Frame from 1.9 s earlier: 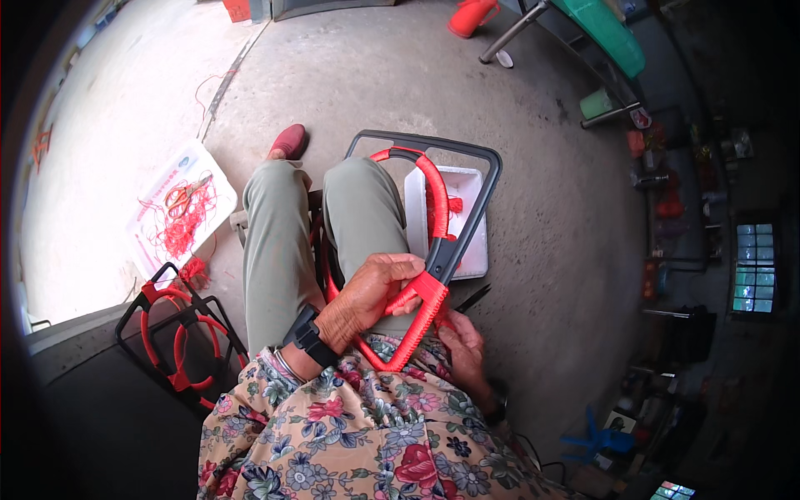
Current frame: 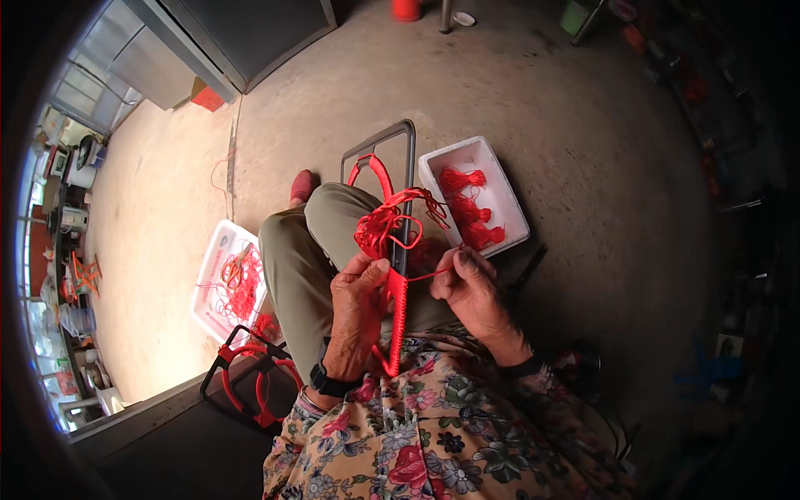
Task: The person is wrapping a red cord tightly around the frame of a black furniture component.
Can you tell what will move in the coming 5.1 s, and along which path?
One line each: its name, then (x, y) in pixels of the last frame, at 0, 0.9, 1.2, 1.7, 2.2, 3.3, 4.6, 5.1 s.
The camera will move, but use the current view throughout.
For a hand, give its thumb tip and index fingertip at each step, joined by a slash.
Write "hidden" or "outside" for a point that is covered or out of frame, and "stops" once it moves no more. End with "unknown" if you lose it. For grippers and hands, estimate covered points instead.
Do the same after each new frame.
bundle of red cord: (388, 225) (391, 228) (391, 225) (382, 230) (252, 210) (391, 156) (386, 224) (397, 211)
left hand: (383, 260)/(383, 254) (387, 260)/(386, 254) (388, 260)/(387, 250) (369, 252)/(369, 241) (235, 239)/(223, 207) (330, 211)/(324, 190) (392, 230)/(393, 222) (403, 249)/(418, 252)
right hand: (464, 254)/(448, 265) (468, 262)/(451, 265) (466, 259)/(449, 261) (487, 253)/(471, 255) (498, 240)/(496, 269) (425, 178)/(390, 145) (395, 218)/(376, 211) (448, 244)/(431, 233)

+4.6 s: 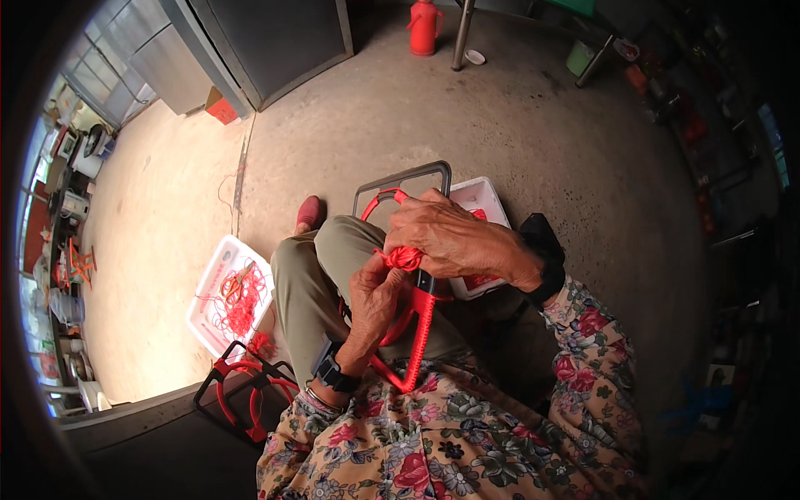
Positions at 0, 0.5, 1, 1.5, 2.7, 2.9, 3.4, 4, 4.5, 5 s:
black frame partly wrapped in red cord: (400, 269) (401, 268) (404, 269) (395, 262) (393, 264) (386, 253) (387, 254) (393, 256) stops
bundle of red cord: (404, 257) (412, 246) (480, 268) (634, 248) (418, 350) (393, 353) (499, 232) (366, 239) (383, 252) (396, 260)
left hand: (407, 263)/(408, 256) (413, 282)/(426, 285) (409, 282)/(420, 294) (414, 290)/(418, 294) (408, 286)/(418, 280) (400, 288)/(395, 269) (393, 283)/(393, 280) (377, 278)/(379, 276) (380, 280)/(379, 281) (396, 292)/(387, 295)
right hand: (413, 253)/(397, 245) (457, 280)/(442, 268) (491, 262)/(478, 248) (629, 248)/(626, 236) (419, 384)/(405, 365) (394, 404)/(378, 373) (481, 264)/(485, 226) (393, 263)/(395, 253) (419, 271)/(414, 248) (421, 285)/(418, 267)

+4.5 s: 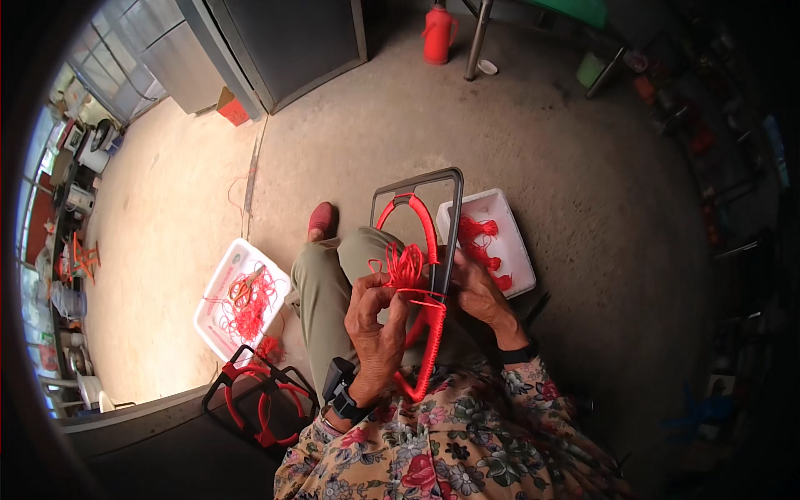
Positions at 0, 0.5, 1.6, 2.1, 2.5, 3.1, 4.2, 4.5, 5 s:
black frame partly wrapped in red cord: (416, 275) (418, 276) (418, 286) (420, 286) (420, 285) (422, 289) stops
bundle of red cord: (402, 266) (418, 277) (599, 315) (485, 315) (517, 317) (505, 324) (475, 339) (481, 336) (495, 353)
left hand: (400, 295)/(399, 296) (417, 308)/(408, 311) (427, 285)/(443, 282) (434, 293)/(444, 294) (430, 293)/(439, 294) (436, 299)/(444, 300) (434, 302)/(442, 304) (435, 300)/(442, 301) (431, 311)/(438, 310)
right hand: (438, 287)/(433, 263) (443, 302)/(440, 285) (600, 309)/(590, 308) (469, 322)/(470, 301) (513, 310)/(512, 303) (510, 312)/(498, 307) (461, 349)/(456, 342) (465, 346)/(463, 336) (486, 363)/(482, 356)

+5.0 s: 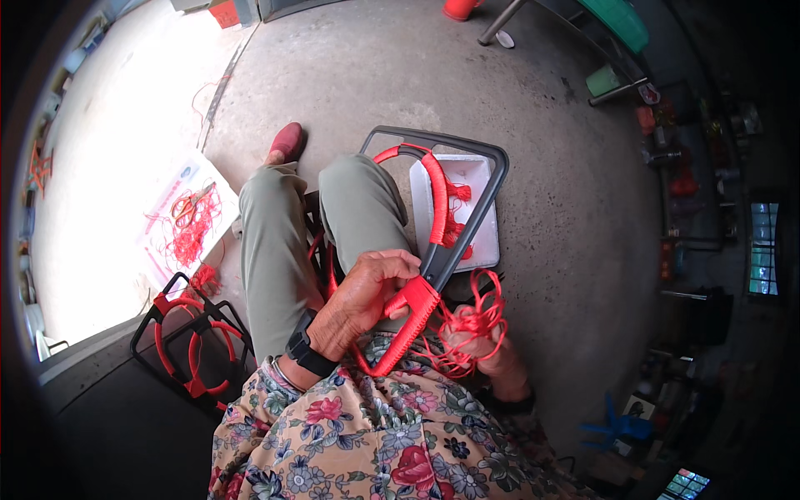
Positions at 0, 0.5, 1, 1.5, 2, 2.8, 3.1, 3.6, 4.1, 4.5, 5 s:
black frame partly wrapped in red cord: (408, 241) (409, 248) (365, 213) (365, 193) (370, 215) (339, 245) (321, 251) (321, 248) (356, 227) (341, 224) (313, 221)
bundle of red cord: (471, 327) (457, 338) (489, 266) (544, 273) (531, 299) (511, 294) (497, 294) (507, 281) (534, 339) (462, 309) (445, 274)
left hand: (410, 268)/(417, 268) (431, 287)/(427, 291) (421, 245)/(417, 249) (463, 259)/(463, 262) (464, 288)/(462, 292) (418, 274)/(422, 292) (409, 286)/(419, 295) (433, 279)/(440, 290) (464, 321)/(478, 311) (328, 233)/(343, 249) (292, 224)/(312, 230)
right hand: (461, 338)/(455, 328) (440, 358)/(436, 344) (475, 273)/(470, 263) (535, 281)/(520, 255) (495, 314)/(496, 284) (477, 302)/(476, 276) (462, 305)/(465, 290) (476, 286)/(482, 276) (518, 350)/(503, 308) (435, 329)/(444, 291) (418, 289)/(426, 261)

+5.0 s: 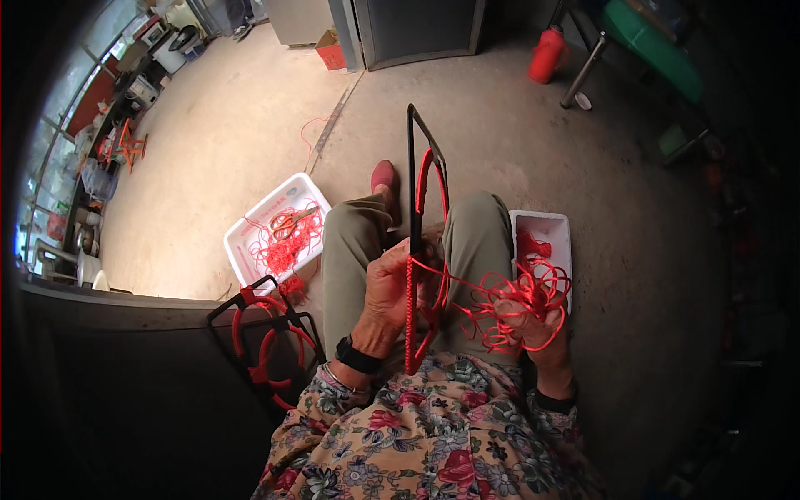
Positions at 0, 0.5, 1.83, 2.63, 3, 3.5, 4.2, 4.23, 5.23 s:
black frame partly wrapped in red cord: (425, 244) (442, 245) (402, 211) (407, 246) (403, 249) (430, 259) (433, 254) (434, 254) (455, 262)
bundle of red cord: (525, 302) (570, 254) (577, 256) (564, 276) (566, 287) (584, 285) (586, 322) stops
left hand: (408, 244)/(423, 251) (433, 251)/(459, 252) (382, 212)/(419, 212) (395, 255)/(420, 250) (396, 259)/(421, 255) (430, 287)/(445, 283) (421, 296)/(423, 264) (428, 302)/(421, 265) (485, 333)/(463, 283)
right hand: (501, 312)/(511, 292) (562, 255)/(549, 241) (548, 261)/(575, 266) (539, 288)/(551, 284) (542, 301)/(553, 298) (563, 295)/(568, 285) (567, 335)/(575, 328) (566, 339)/(574, 331) (560, 342)/(564, 329)

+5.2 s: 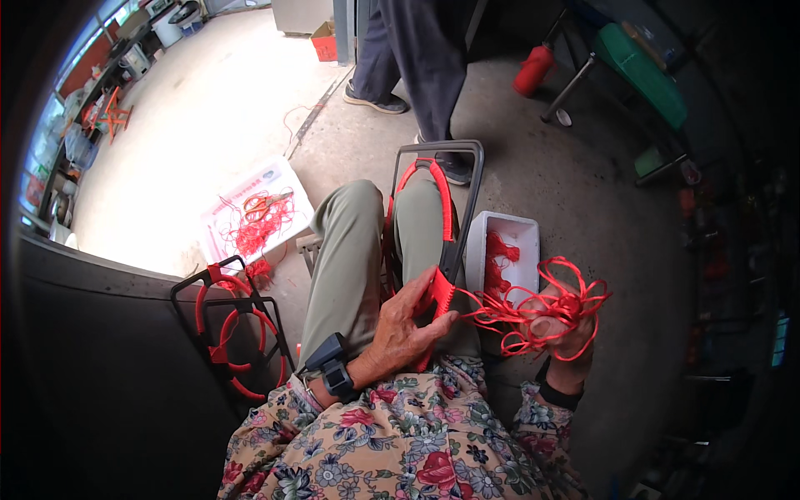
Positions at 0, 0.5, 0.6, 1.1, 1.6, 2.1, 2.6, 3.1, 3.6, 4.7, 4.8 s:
bundle of red cord: (552, 309) (544, 304) (547, 303) (537, 295) (574, 298) (661, 277) (589, 286) (572, 285) (538, 267) (576, 188) (428, 203)
left hand: (454, 320)/(434, 269) (451, 318)/(431, 269) (450, 316)/(429, 265) (441, 315)/(422, 263) (450, 312)/(445, 278) (415, 250)/(416, 235) (503, 320)/(506, 309) (547, 323)/(552, 292) (523, 276)/(519, 273) (395, 263)/(399, 251) (412, 282)/(420, 265)
right hand: (533, 325)/(536, 315) (521, 316)/(528, 303) (523, 313)/(531, 299) (518, 307)/(524, 291) (543, 308)/(552, 287) (675, 266)/(673, 252) (615, 269)/(601, 265) (609, 275)/(580, 256) (577, 307)/(565, 290) (563, 231)/(553, 221) (473, 240)/(475, 209)

